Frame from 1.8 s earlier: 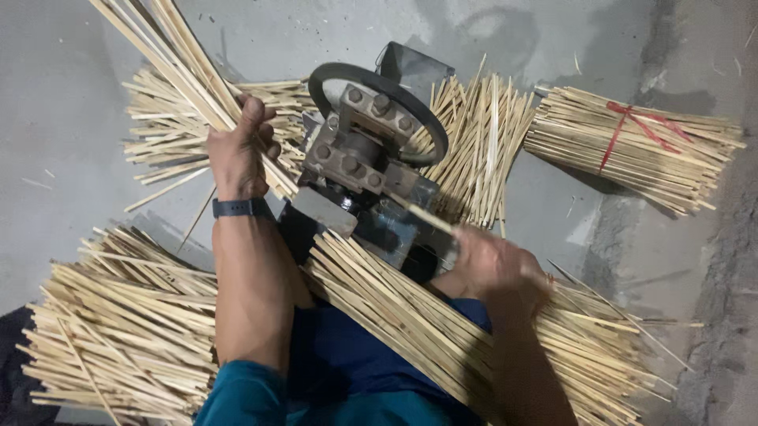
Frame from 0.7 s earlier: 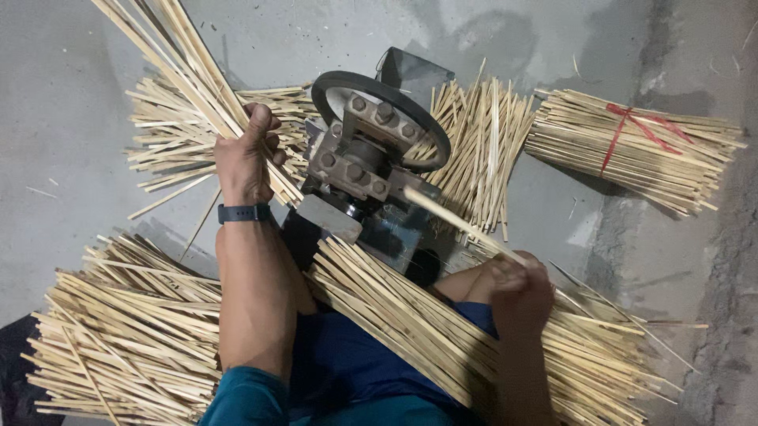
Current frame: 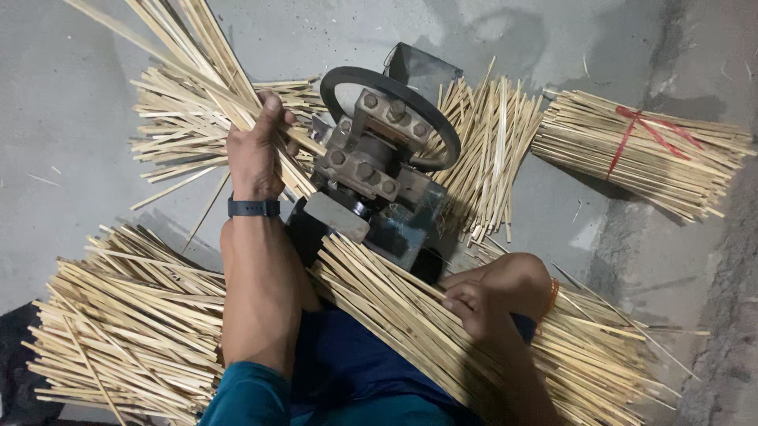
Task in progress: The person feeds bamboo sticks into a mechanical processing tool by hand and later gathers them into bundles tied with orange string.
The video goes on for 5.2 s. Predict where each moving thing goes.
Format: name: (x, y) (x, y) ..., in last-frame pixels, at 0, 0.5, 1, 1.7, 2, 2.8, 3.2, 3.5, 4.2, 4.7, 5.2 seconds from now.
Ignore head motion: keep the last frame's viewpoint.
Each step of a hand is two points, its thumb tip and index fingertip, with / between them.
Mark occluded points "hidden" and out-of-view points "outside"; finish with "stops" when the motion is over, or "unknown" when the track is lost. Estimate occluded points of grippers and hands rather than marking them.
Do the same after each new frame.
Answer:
bunch of long bamboo strips: (216, 77) (182, 82) (213, 78) (179, 80) (204, 76) (206, 83) (204, 81) (203, 78) (208, 75) (195, 83) (192, 78)
single bamboo strip: (201, 80) (505, 257) hidden hidden hidden hidden hidden hidden hidden hidden hidden
single bamboo strip: hidden hidden (222, 83) (504, 250) hidden hidden hidden hidden hidden hidden hidden
single bamboo strip: hidden hidden hidden hidden hidden hidden (507, 255) (608, 265) hidden hidden hidden
single bamboo strip: hidden hidden hidden hidden hidden hidden hidden hidden (403, 199) (470, 291) hidden
single bamboo strip: hidden hidden hidden hidden hidden hidden hidden hidden hidden (214, 94) (509, 261)
left hand: (272, 98)/(268, 98) (235, 94)/(239, 107) (269, 95)/(267, 96) (232, 91)/(234, 97) (270, 100)/(260, 99) (271, 110)/(260, 105) (266, 104)/(254, 97) (266, 103)/(260, 101) (278, 106)/(268, 101) (245, 92)/(250, 102) (257, 96)/(252, 95)
right hand: (449, 299)/(447, 299) (491, 254)/(489, 252) (437, 304)/(441, 294) (498, 247)/(492, 244) (476, 242)/(470, 240) (486, 248)/(482, 241) (503, 263)/(510, 254) (621, 277)/(606, 287) (445, 248)/(433, 241) (493, 298)/(489, 294) (523, 274)/(519, 264)

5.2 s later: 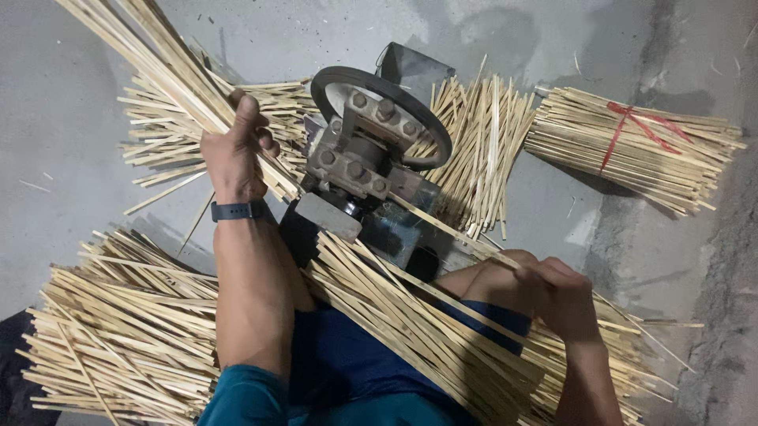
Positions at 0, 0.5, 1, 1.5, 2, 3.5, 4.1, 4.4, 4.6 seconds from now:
bunch of long bamboo strips: (184, 80) (205, 80) (152, 91) (200, 82) (158, 80) (162, 84) (184, 82) (184, 78) (178, 77)
single bamboo strip: hidden (209, 88) (505, 267) hidden hidden hidden hidden hidden hidden
single bamboo strip: hidden hidden hidden (321, 157) (485, 279) hidden hidden hidden hidden
left hand: (249, 97)/(244, 96) (267, 105)/(259, 101) (217, 95)/(223, 104) (271, 108)/(265, 106) (227, 95)/(231, 101) (232, 107)/(228, 112) (260, 116)/(254, 117) (260, 116)/(255, 117) (256, 114)/(248, 108)
right hand: (517, 271)/(514, 261) (452, 286)/(454, 278) (526, 277)/(521, 274) (457, 274)/(457, 269) (508, 285)/(506, 289) (489, 252)/(488, 247) (488, 271)/(489, 257) (471, 246)/(467, 230) (474, 265)/(473, 255)

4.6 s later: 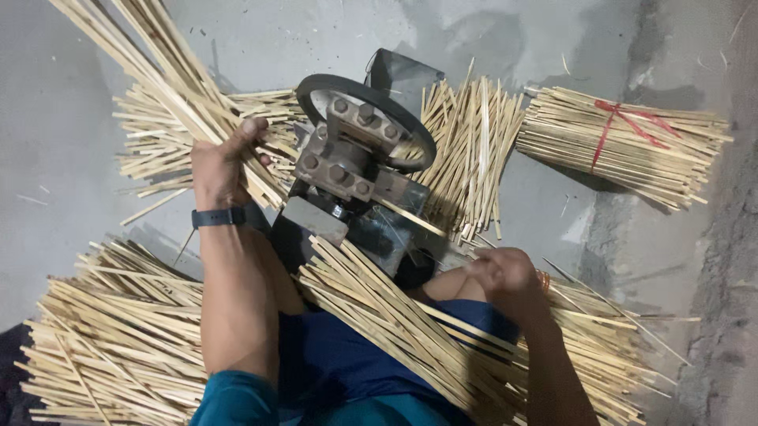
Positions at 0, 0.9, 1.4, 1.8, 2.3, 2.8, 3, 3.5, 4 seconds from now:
bunch of long bamboo strips: (180, 90) (165, 96) (180, 90) (183, 88) (192, 92) (138, 97) (175, 100) (205, 104) (297, 147)
single bamboo strip: hidden hidden hidden (501, 246) (455, 293) hidden hidden hidden hidden
single bamboo strip: hidden hidden hidden hidden (291, 149) (492, 254) hidden hidden hidden
left hand: (255, 123)/(248, 117) (233, 112)/(225, 114) (256, 118)/(248, 117) (254, 118)/(239, 112) (262, 115)/(252, 111) (204, 112)/(207, 116) (242, 123)/(233, 121) (256, 121)/(257, 118) (357, 282)/(353, 257)
right hand: (473, 267)/(472, 257) (522, 272)/(522, 279) (482, 260)/(482, 256) (492, 250)/(488, 248) (454, 289)/(455, 284) (489, 265)/(489, 262) (439, 233)/(435, 221) (419, 302)/(421, 275) (391, 345)/(398, 267)

